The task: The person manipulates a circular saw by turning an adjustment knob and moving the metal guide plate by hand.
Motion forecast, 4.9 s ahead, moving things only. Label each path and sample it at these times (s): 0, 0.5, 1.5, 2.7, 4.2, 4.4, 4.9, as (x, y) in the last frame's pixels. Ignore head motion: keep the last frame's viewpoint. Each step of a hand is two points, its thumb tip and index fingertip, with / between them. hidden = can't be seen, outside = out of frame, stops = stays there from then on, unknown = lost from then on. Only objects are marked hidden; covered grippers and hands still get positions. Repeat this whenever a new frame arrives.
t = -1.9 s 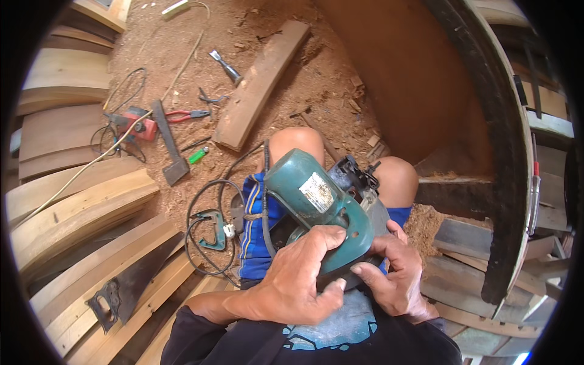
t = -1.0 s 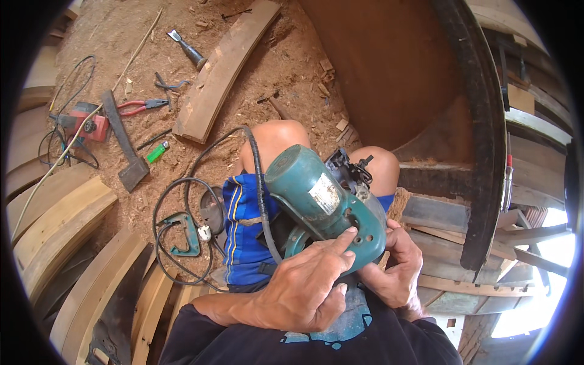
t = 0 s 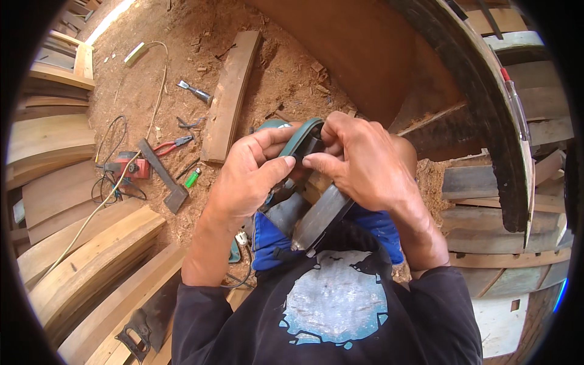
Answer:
left hand: (291, 159)/(302, 132) (295, 161)/(304, 135) (293, 162)/(301, 133) (288, 141)/(288, 125) (298, 163)/(295, 131) (303, 168)/(299, 138) (305, 165)/(300, 141)
right hand: (316, 161)/(333, 148) (312, 156)/(329, 149) (307, 163)/(332, 153) (296, 137)/(290, 122) (310, 152)/(303, 133) (311, 157)/(302, 139) (304, 152)/(290, 140)

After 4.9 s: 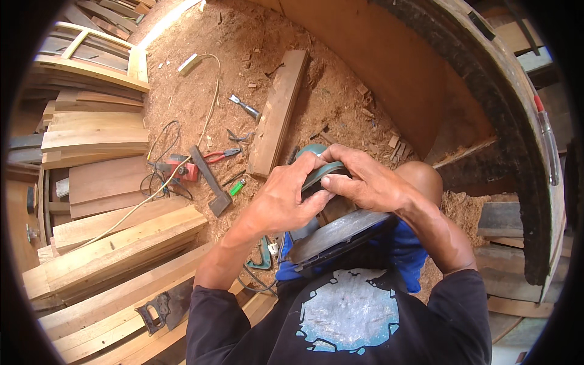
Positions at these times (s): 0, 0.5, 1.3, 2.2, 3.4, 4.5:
teal circular saw: (328, 208) (328, 205) (328, 197) (342, 186) (342, 179) (342, 177)
left hand: (327, 194)/(325, 171) (318, 180)/(313, 162) (310, 140)/(312, 154) (353, 116)/(341, 130) (334, 143)/(335, 126) (331, 136)/(332, 119)
right hand: (324, 183)/(317, 169) (335, 175)/(345, 174) (324, 155)/(344, 162) (360, 131)/(365, 145) (349, 138)/(355, 144) (353, 146)/(332, 113)

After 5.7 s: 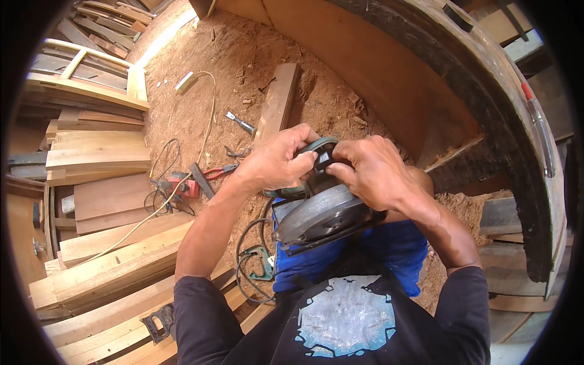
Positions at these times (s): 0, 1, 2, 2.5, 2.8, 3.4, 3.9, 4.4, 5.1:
teal circular saw: (324, 193) (316, 199) (314, 203) stops
left hand: (306, 159)/(317, 151) (302, 178)/(320, 160) (304, 196)/(319, 170) (298, 207)/(315, 179) (299, 211)/(315, 182) (297, 212)/(314, 183) (310, 219)/(317, 181) (310, 210)/(313, 180) (301, 227)/(309, 186)
right hand: (334, 171)/(343, 167) (337, 187)/(345, 183) (340, 207)/(340, 197) (334, 215)/(332, 200) (333, 219)/(327, 204) (334, 219)/(325, 204) (338, 212)/(326, 197) (331, 206)/(341, 199) (321, 223)/(319, 207)

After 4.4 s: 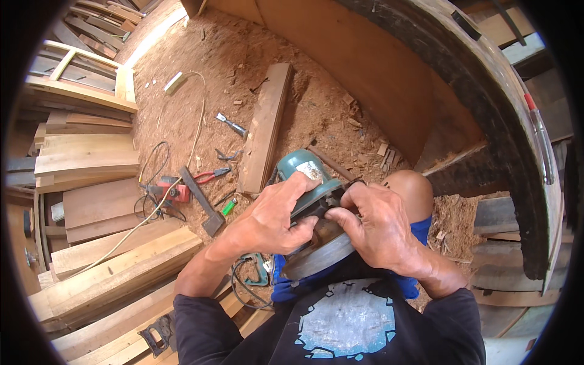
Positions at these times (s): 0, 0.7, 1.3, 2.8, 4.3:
left hand: (311, 219)/(315, 188) (303, 236)/(311, 195) (305, 229)/(311, 196) (300, 224)/(301, 194) (302, 217)/(302, 189)
right hand: (334, 215)/(345, 208) (324, 232)/(323, 217) (328, 223)/(339, 218) (324, 223)/(329, 215) (326, 206)/(328, 201)

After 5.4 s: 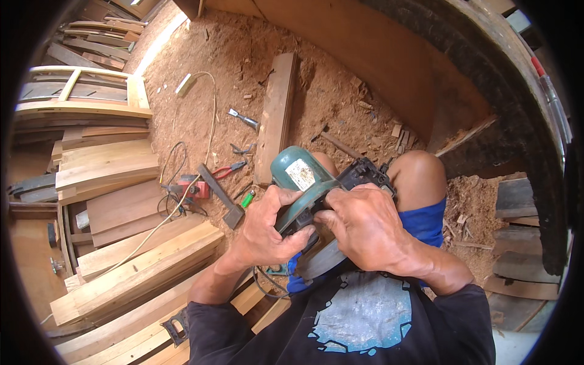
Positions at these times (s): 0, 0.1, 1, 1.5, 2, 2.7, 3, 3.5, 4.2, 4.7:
left hand: (308, 229)/(301, 194) (308, 229)/(301, 194) (306, 219)/(299, 184) (302, 214)/(294, 184) (302, 216)/(294, 184) (305, 215)/(296, 185) (304, 212)/(293, 185) (309, 206)/(301, 167) (296, 201)/(304, 164) (301, 197)/(303, 169)
right hand: (320, 218)/(336, 213) (321, 218)/(336, 214) (322, 203)/(335, 203) (316, 204)/(331, 204) (316, 205)/(331, 203) (318, 199)/(329, 201) (316, 196)/(327, 196) (322, 195)/(335, 187) (324, 200)/(329, 182) (314, 217)/(312, 207)

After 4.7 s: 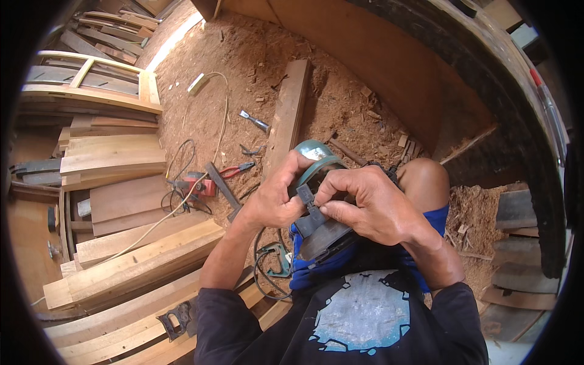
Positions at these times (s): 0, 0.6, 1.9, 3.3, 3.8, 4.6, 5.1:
left hand: (312, 195)/(317, 168) (313, 198)/(318, 166) (323, 217)/(321, 191) (312, 201)/(304, 163) (308, 198)/(302, 163) (308, 199)/(303, 170) (303, 198)/(295, 169)
right hand: (326, 212)/(325, 202) (321, 227)/(322, 195) (342, 195)/(346, 188) (329, 196)/(336, 187) (327, 192)/(335, 184) (323, 197)/(334, 190) (318, 189)/(329, 186)

